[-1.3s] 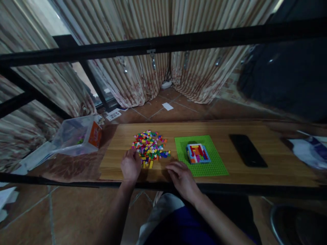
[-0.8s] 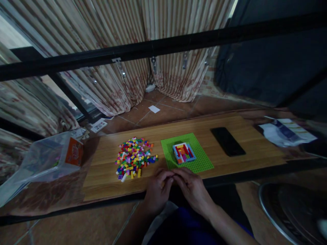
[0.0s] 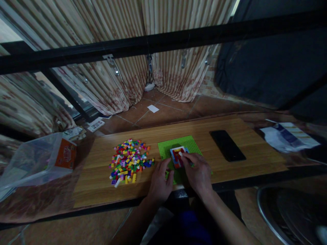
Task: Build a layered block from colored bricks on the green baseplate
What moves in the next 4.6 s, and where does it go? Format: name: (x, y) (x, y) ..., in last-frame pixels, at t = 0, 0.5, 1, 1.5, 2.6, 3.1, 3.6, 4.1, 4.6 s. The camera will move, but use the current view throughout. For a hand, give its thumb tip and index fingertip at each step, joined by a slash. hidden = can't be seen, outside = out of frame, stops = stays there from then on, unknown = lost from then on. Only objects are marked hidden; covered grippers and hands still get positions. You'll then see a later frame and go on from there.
purple brick: (114, 182) (114, 182) (114, 182) (114, 182) (114, 182) (114, 182) (118, 182) (121, 182) (125, 182)
long white brick: (118, 182) (118, 182) (118, 182) (118, 182) (118, 182) (118, 182) (124, 181) (131, 179) (131, 178)
left hand: (171, 172)/(172, 161) (174, 172)/(169, 155) (175, 174)/(178, 155) (176, 170)/(178, 155) (136, 201)/(139, 189) (115, 194)/(112, 183) (121, 188)/(119, 178) (128, 187)/(125, 178) (125, 186)/(124, 175)
right hand: (183, 158)/(181, 155) (179, 158)/(175, 157) (181, 157)/(178, 153) (181, 157)/(178, 151) (175, 196)/(172, 190) (135, 191)/(132, 187) (140, 177)/(138, 175) (135, 179)/(131, 175) (134, 183)/(129, 180)

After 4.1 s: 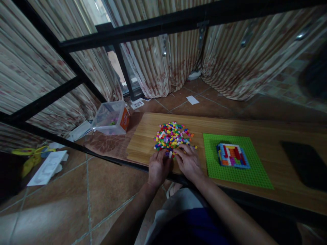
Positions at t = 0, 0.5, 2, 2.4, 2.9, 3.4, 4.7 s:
purple brick: (163, 153) (166, 154) (232, 148) hidden hidden hidden hidden
left hand: (168, 159)/(168, 151) (166, 158)/(167, 149) (219, 155)/(218, 154) (220, 154)/(223, 149) (234, 162)/(233, 148) (230, 158)/(230, 149) (176, 156)/(176, 154)
right hand: (176, 155)/(172, 151) (176, 158)/(170, 154) (236, 149)/(228, 147) (233, 149)/(227, 144) (244, 147)/(240, 143) (243, 147)/(238, 144) (223, 178)/(213, 172)

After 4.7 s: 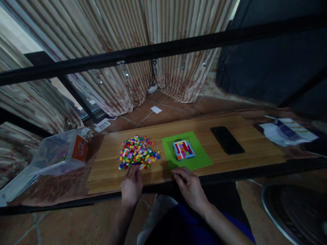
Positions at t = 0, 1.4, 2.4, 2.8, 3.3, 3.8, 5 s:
long white brick: (141, 167) hidden hidden (185, 145) stops
left hand: (140, 170)/(141, 168) (165, 172)/(170, 171) (165, 173)/(171, 172) (166, 174)/(171, 172) (165, 177)/(170, 174) (152, 180)/(155, 174) (148, 165)/(146, 159)
right hand: (176, 175)/(170, 173) (186, 149)/(184, 147) (184, 149)/(184, 148) (185, 149)/(183, 149) (188, 153)/(187, 146) (153, 162)/(148, 160) (149, 159)/(149, 160)

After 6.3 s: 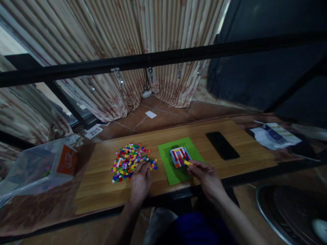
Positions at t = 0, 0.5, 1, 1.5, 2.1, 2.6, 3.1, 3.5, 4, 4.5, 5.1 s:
yellow brick: (188, 163) (190, 149) (184, 149) (184, 149) (184, 151) stops
left hand: (148, 169)/(151, 163) (148, 170)/(150, 164) (149, 169)/(151, 165) (149, 169)/(151, 164) (149, 170)/(151, 165) (143, 172)/(145, 166) (113, 177)/(104, 172) (121, 168)/(115, 162) (128, 172)/(123, 162) (119, 166)/(119, 158) (123, 171)/(123, 162)
right hand: (189, 165)/(190, 162) (192, 148)/(189, 150) (187, 150)/(185, 151) (185, 146)/(186, 150) (185, 147)/(185, 151) (200, 152)/(196, 158) (164, 179)/(160, 176) (152, 172)/(149, 171) (153, 164)/(150, 164) (148, 161)/(145, 162) (145, 160)/(143, 160)

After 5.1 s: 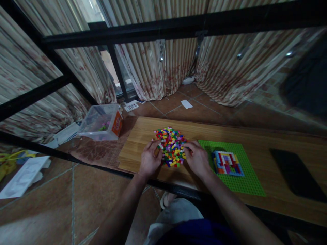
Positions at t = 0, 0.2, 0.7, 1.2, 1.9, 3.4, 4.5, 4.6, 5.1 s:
small magenta brick: hidden hidden hidden hidden (174, 141) (241, 154) (239, 153) stops
left hand: (161, 150)/(162, 141) (161, 153)/(162, 145) (163, 154)/(162, 146) (160, 154)/(160, 145) (150, 150)/(152, 144) (153, 147)/(152, 144) (155, 148)/(154, 144) stops
right hand: (185, 148)/(181, 147) (177, 142)/(175, 140) (177, 142)/(174, 144) (178, 144)/(174, 145) (177, 142)/(174, 142) (241, 155)/(237, 154) (241, 152)/(240, 152) (239, 151)/(239, 152) (239, 151)/(236, 154)

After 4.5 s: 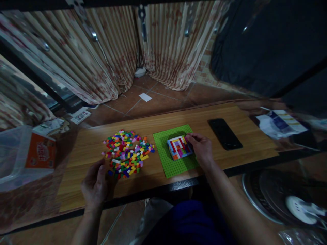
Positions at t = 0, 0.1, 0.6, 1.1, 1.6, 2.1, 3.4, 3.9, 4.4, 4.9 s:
small light pink brick: hidden hidden hidden hidden hidden hidden hidden (128, 154) (134, 162) (138, 177)
left hand: (104, 166)/(104, 161) (104, 166)/(104, 162) (104, 166)/(104, 161) (105, 166)/(105, 161) (105, 169)/(107, 162) (107, 169)/(108, 161) (114, 150)/(124, 145) (126, 154)/(130, 150) (134, 163)/(137, 162) (140, 178)/(141, 179)
right hand: (186, 135)/(187, 135) (185, 135)/(186, 135) (184, 135)/(185, 137) (202, 136)/(199, 138) (162, 154)/(161, 152) (121, 136)/(118, 134) (129, 142)/(122, 143) (126, 153)/(125, 147) (135, 162)/(135, 162) (148, 167)/(147, 169)

